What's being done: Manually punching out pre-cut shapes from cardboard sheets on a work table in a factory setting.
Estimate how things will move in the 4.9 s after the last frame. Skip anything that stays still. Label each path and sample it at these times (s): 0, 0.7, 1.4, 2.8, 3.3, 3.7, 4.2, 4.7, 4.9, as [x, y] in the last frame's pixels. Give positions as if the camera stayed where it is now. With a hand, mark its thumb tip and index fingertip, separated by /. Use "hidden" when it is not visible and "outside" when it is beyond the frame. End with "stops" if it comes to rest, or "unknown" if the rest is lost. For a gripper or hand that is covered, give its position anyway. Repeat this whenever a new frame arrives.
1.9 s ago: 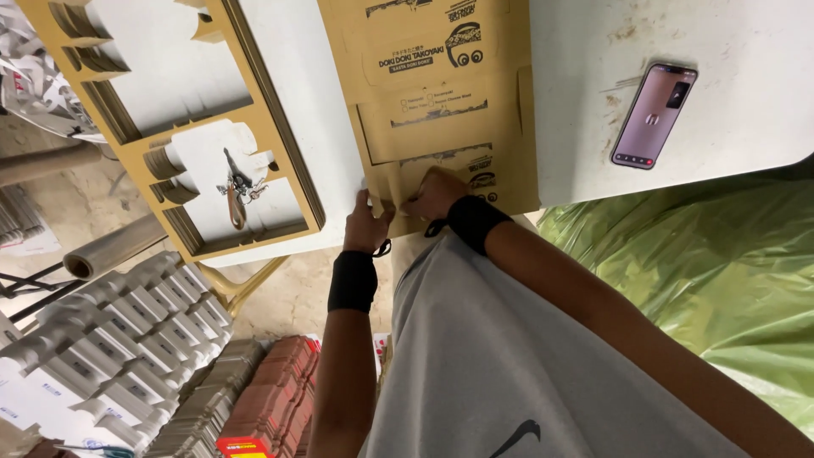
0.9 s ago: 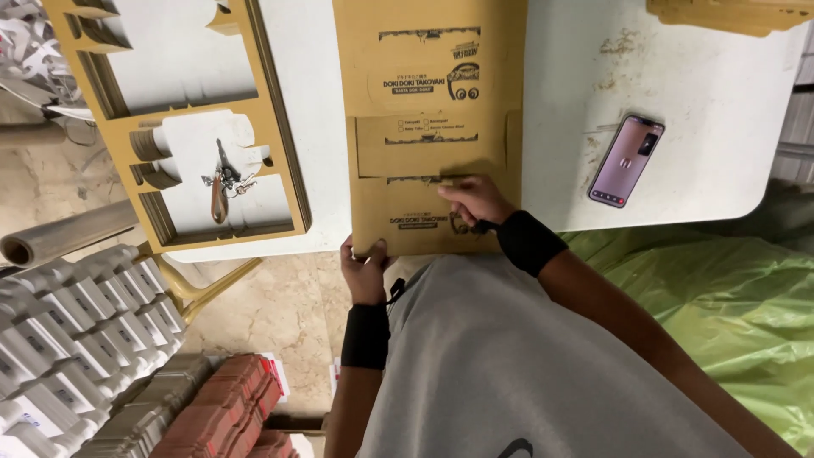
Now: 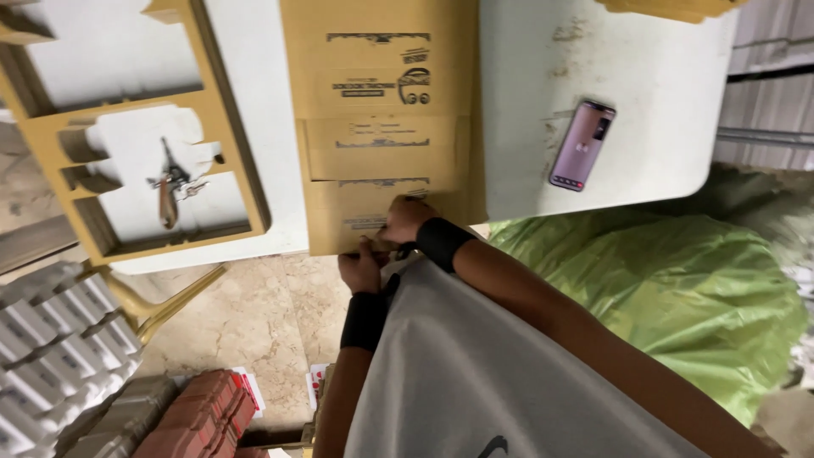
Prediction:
left hand: [372, 233]/[365, 247] [370, 234]/[362, 242] [366, 235]/[360, 247] [354, 227]/[332, 233] [357, 214]/[334, 226] [353, 221]/[332, 224] [348, 223]/[328, 223] [349, 233]/[329, 229] [347, 230]/[329, 227]
right hand: [379, 229]/[400, 230] [374, 230]/[397, 227] [375, 224]/[389, 229] [356, 226]/[374, 235] [363, 224]/[375, 231] [358, 224]/[373, 228] [357, 227]/[365, 232] stops

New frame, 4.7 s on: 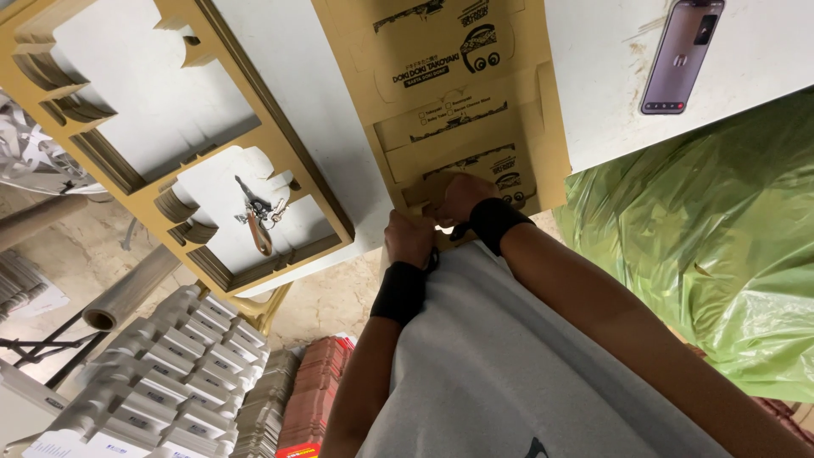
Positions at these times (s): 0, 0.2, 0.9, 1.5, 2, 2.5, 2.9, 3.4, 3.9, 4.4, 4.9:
left hand: [431, 222]/[410, 221] [429, 220]/[409, 219] [430, 223]/[408, 220] [408, 187]/[384, 188] [401, 166]/[394, 189] [408, 178]/[396, 194] [419, 193]/[399, 194] [372, 200]/[387, 191] [427, 193]/[418, 198] [410, 207]/[397, 209] [407, 207]/[395, 210]
right hand: [444, 213]/[452, 219] [441, 216]/[451, 219] [442, 217]/[449, 221] [450, 219]/[458, 222] [420, 183]/[429, 197] [412, 197]/[433, 211] [419, 235]/[445, 230] [423, 190]/[453, 197] [444, 208]/[454, 203] [429, 201]/[433, 207] [428, 210]/[443, 212]

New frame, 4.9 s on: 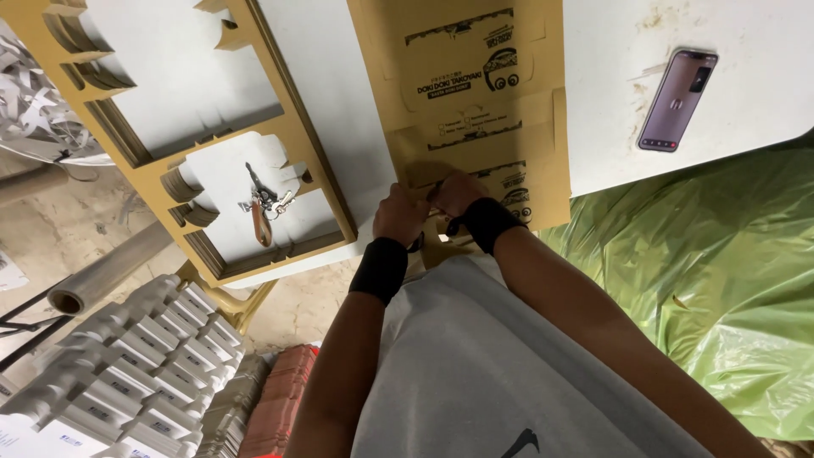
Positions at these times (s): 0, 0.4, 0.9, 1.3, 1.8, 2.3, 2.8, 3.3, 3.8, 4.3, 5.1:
printed brown die-cut cardboard sheets: [467, 102] [470, 102] [460, 111] [470, 115] [461, 116] [471, 113] [463, 115] [462, 114] [455, 120] [459, 117] [468, 111]
left hand: [421, 202]/[408, 204] [428, 206]/[407, 207] [423, 215]/[402, 209] [535, 231]/[543, 160] [519, 218]/[551, 149] [508, 214]/[538, 148] [527, 216]/[536, 151] [519, 204]/[543, 148] [534, 215]/[538, 148] [534, 209]/[542, 145] [524, 193]/[544, 143]
right hand: [436, 210]/[451, 213] [431, 211]/[446, 220] [564, 211]/[573, 218] [567, 219]/[536, 220] [550, 214]/[528, 223] [552, 217]/[539, 216] [519, 220]/[514, 225] [558, 176]/[515, 199] [553, 185]/[515, 204] [555, 185]/[520, 207] [567, 178]/[534, 191]

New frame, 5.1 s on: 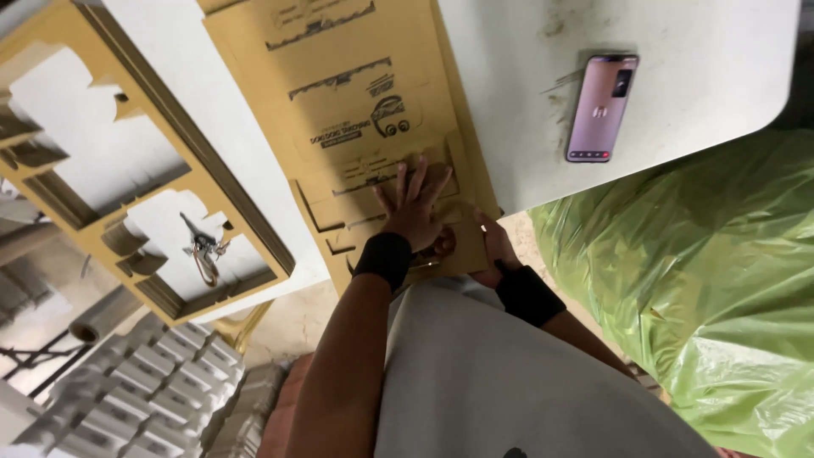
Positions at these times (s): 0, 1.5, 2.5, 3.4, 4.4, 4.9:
left hand: [434, 221]/[447, 170] [446, 215]/[427, 158] [445, 220]/[402, 149] [445, 201]/[394, 144] [429, 211]/[397, 145] [432, 214]/[396, 140]
right hand: [473, 205]/[442, 220] [468, 211]/[466, 219] [433, 199]/[457, 216] [444, 220]/[458, 219] [454, 185]/[445, 215] [461, 190]/[455, 201]

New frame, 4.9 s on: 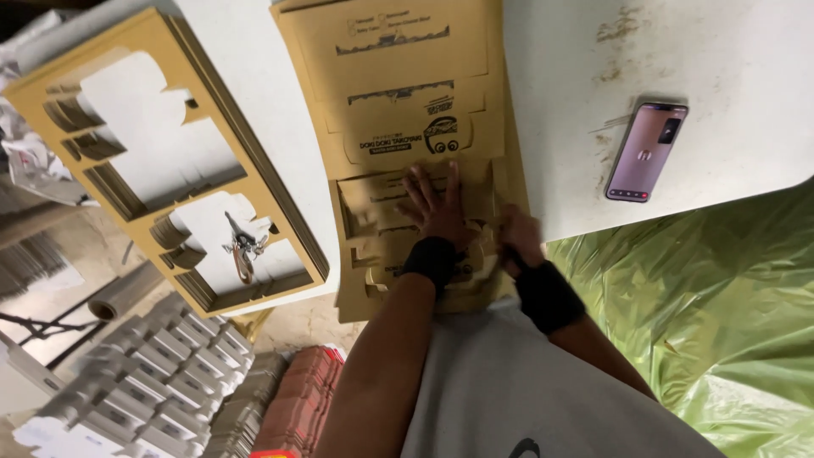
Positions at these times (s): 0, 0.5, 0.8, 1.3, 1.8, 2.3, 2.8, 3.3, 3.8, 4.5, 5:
left hand: [473, 235]/[450, 163] [481, 231]/[451, 165] [465, 236]/[450, 162] [489, 179]/[411, 123] [481, 171]/[415, 116] [465, 167]/[408, 119] [441, 172]/[353, 148] [422, 180]/[353, 145] [438, 176]/[354, 145] [432, 190]/[365, 155] [445, 295]/[446, 266]
right hand: [504, 215]/[496, 224] [504, 199]/[500, 208] [499, 146]/[519, 151] [478, 140]/[497, 164] [480, 141]/[496, 165] [484, 153]/[470, 145] [464, 144]/[478, 160] [461, 159]/[461, 148] [473, 143]/[472, 142] [509, 230]/[516, 215] [499, 268]/[502, 256]

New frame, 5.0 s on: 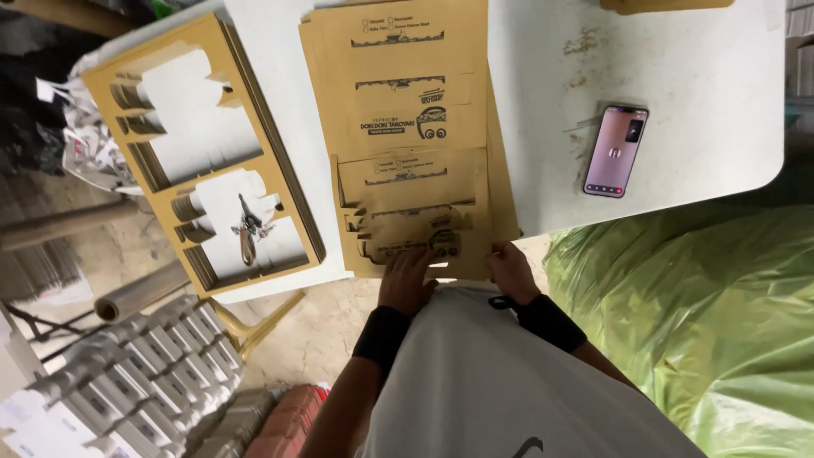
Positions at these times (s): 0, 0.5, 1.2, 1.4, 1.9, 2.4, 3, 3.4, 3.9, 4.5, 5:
printed brown die-cut cardboard sheets: [407, 142] [398, 147] [380, 179] [374, 168] [391, 157] [401, 157] [418, 142] [414, 144] [417, 145] [412, 145] [409, 151]
bunch of printed brown box blanks: hidden hidden [441, 230] [427, 215] [470, 259] [680, 288] outside outside outside outside outside
left hand: [433, 284]/[435, 252] [421, 275]/[419, 271] [421, 241]/[411, 234] [400, 184]/[387, 179] [414, 184]/[403, 173] [440, 270]/[438, 264] [459, 275]/[453, 277] [460, 271]/[454, 273] [456, 276]/[454, 272] [455, 281]/[454, 274] [452, 284]/[453, 273]
right hand: [485, 256]/[490, 250] [460, 269]/[461, 263] [424, 241]/[447, 240] [434, 239]/[453, 239] [490, 288]/[509, 284] [686, 355]/[758, 357] outside outside outside outside outside

